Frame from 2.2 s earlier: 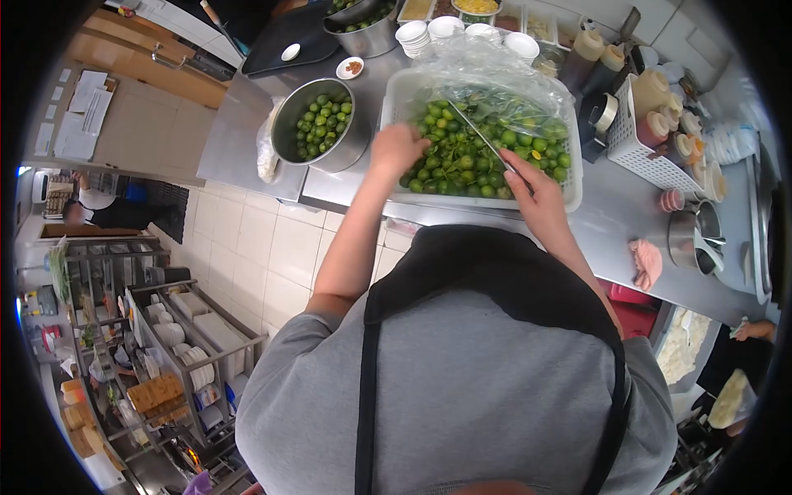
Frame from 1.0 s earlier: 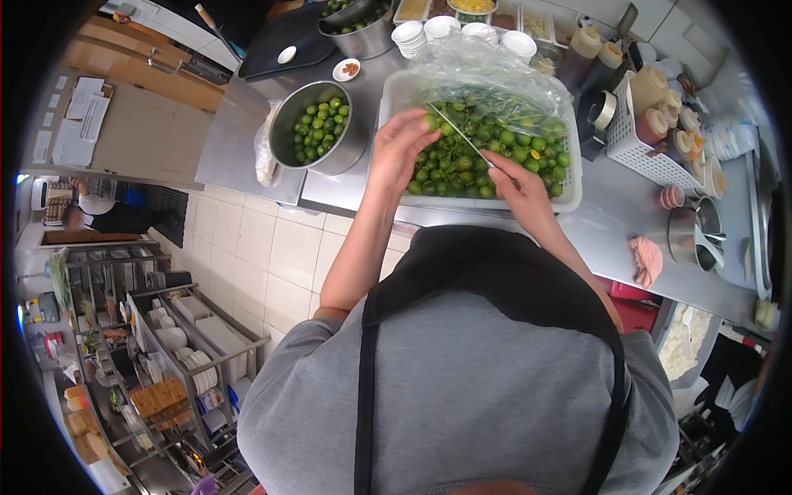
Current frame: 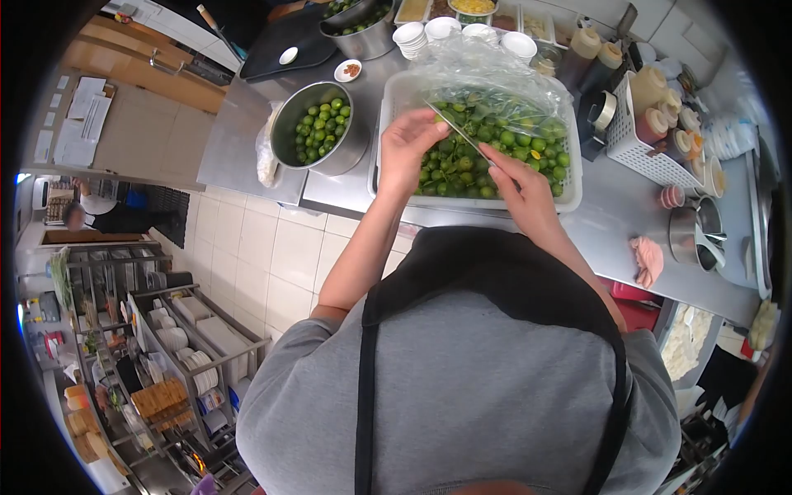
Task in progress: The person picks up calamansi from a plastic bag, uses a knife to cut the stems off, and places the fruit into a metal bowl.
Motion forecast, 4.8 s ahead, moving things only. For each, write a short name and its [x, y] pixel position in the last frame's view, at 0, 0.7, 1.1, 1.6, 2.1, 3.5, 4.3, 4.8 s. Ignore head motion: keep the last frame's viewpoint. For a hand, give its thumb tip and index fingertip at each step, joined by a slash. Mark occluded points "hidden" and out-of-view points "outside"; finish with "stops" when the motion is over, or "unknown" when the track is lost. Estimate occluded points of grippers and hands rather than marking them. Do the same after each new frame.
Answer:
kitchen knife: [474, 146] [491, 149] [502, 146] [477, 147] [484, 145] [487, 150] [469, 149] [480, 143]
green calamansi: hidden hidden hidden hidden hidden hidden [429, 114] [471, 140]
left hand: [436, 121]/[433, 109] [405, 123]/[396, 115] [430, 123]/[430, 106] [435, 123]/[430, 109] [440, 130]/[440, 114] [368, 108]/[361, 100] [420, 112]/[421, 100] [464, 142]/[464, 132]
right hand: [493, 170]/[486, 145] [509, 173]/[504, 154] [515, 174]/[510, 155] [495, 171]/[487, 152] [497, 167]/[491, 150] [506, 175]/[502, 155] [491, 174]/[484, 151] [496, 167]/[491, 145]

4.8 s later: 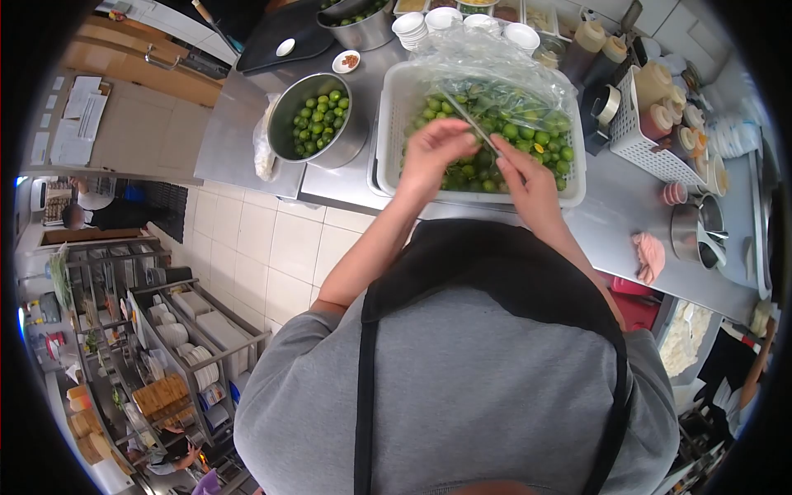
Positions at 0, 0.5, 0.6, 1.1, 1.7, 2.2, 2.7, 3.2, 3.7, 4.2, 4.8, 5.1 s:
kitchen knife: [483, 136] [479, 148] [476, 146] [490, 144] [488, 144] [481, 144] [476, 147] [490, 139] [482, 141] [497, 145] [479, 146] [478, 145]
green calamansi: [474, 134] [437, 108] [437, 107] hidden hidden hidden hidden hidden hidden hidden hidden hidden
green calamansi: hidden hidden hidden hidden hidden [430, 110] [431, 107] [445, 106] [449, 115] hidden hidden hidden
left hand: [467, 135]/[467, 125] [429, 104]/[427, 94] [436, 110]/[434, 99] [324, 93]/[306, 83] [421, 118]/[420, 113] [426, 115]/[428, 99] [429, 109]/[427, 96] [444, 110]/[439, 94] [449, 113]/[449, 104] [421, 106]/[424, 105] [419, 104]/[423, 93] [427, 104]/[428, 96]
right hand: [500, 161]/[494, 139] [501, 173]/[494, 150] [500, 170]/[493, 146] [508, 170]/[502, 147] [507, 169]/[503, 147] [503, 171]/[497, 149] [498, 173]/[492, 151] [509, 164]/[504, 144] [502, 165]/[496, 141] [517, 168]/[512, 148] [500, 170]/[493, 145] [500, 170]/[493, 145]

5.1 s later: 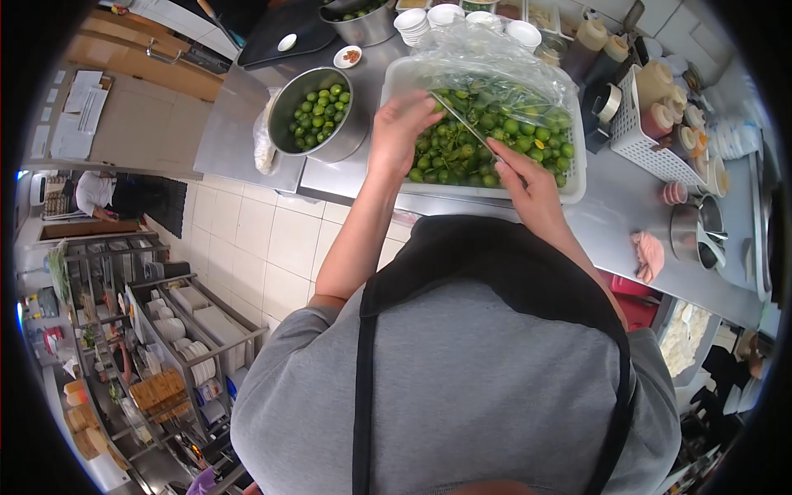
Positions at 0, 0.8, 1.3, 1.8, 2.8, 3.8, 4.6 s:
kitchen knife: [479, 139] [485, 135] [492, 139] [491, 140] [490, 127] [502, 142] [492, 135]
green calamansi: hidden hidden hidden hidden [470, 125] [352, 84] hidden
left hand: [428, 97]/[429, 89] [448, 102]/[447, 91] [328, 83]/[319, 77] [415, 128]/[413, 126] [470, 131]/[465, 114] [352, 85]/[346, 79] [419, 100]/[426, 87]
right hand: [500, 164]/[493, 139] [503, 156]/[495, 130] [510, 165]/[505, 141] [511, 166]/[507, 144] [506, 148]/[500, 125] [518, 165]/[513, 144] [507, 159]/[503, 137]

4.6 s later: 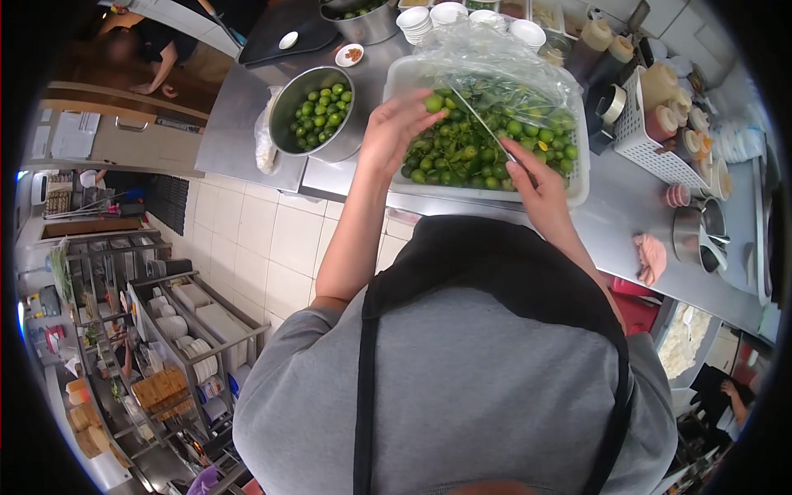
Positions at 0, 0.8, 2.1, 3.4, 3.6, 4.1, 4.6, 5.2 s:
kitchen knife: [495, 137] [482, 141] [478, 142] [491, 139] [497, 133] [491, 138] [505, 143] [507, 139]
green calamansi: hidden hidden hidden [443, 94] [482, 129] [453, 103] [332, 89] hidden
left hand: [422, 102]/[428, 88] [425, 96]/[424, 86] [399, 95]/[403, 86] [439, 99]/[437, 86] [477, 134]/[477, 118] [453, 110]/[450, 97] [338, 89]/[324, 80] [437, 113]/[434, 103]

